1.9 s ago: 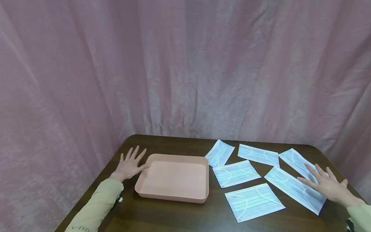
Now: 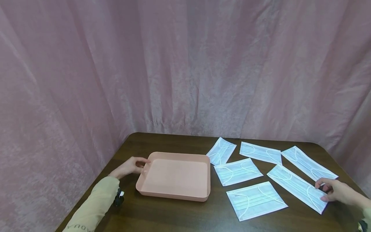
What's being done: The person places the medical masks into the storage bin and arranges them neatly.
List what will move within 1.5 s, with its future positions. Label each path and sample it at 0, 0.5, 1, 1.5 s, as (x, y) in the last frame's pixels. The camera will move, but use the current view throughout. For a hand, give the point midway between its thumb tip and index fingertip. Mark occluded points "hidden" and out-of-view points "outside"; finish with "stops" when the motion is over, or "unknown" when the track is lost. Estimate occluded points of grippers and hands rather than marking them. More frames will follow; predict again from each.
light blue medical mask: (297, 187) (298, 186) (302, 175) (275, 164)
right hand: (315, 194) (316, 190) (319, 176) (296, 166)

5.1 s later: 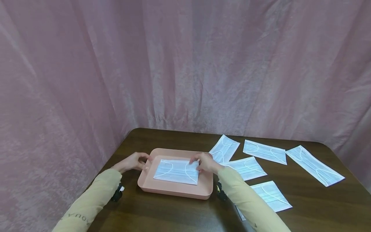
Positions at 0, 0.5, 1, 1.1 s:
right hand: (192, 166) (194, 163) (204, 156) (207, 156)

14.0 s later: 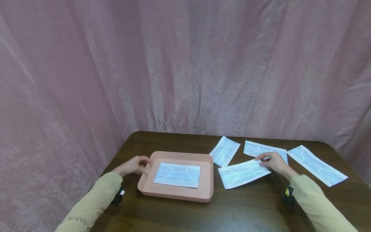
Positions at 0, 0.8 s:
light blue medical mask: (244, 173) (246, 162)
right hand: (255, 162) (261, 154)

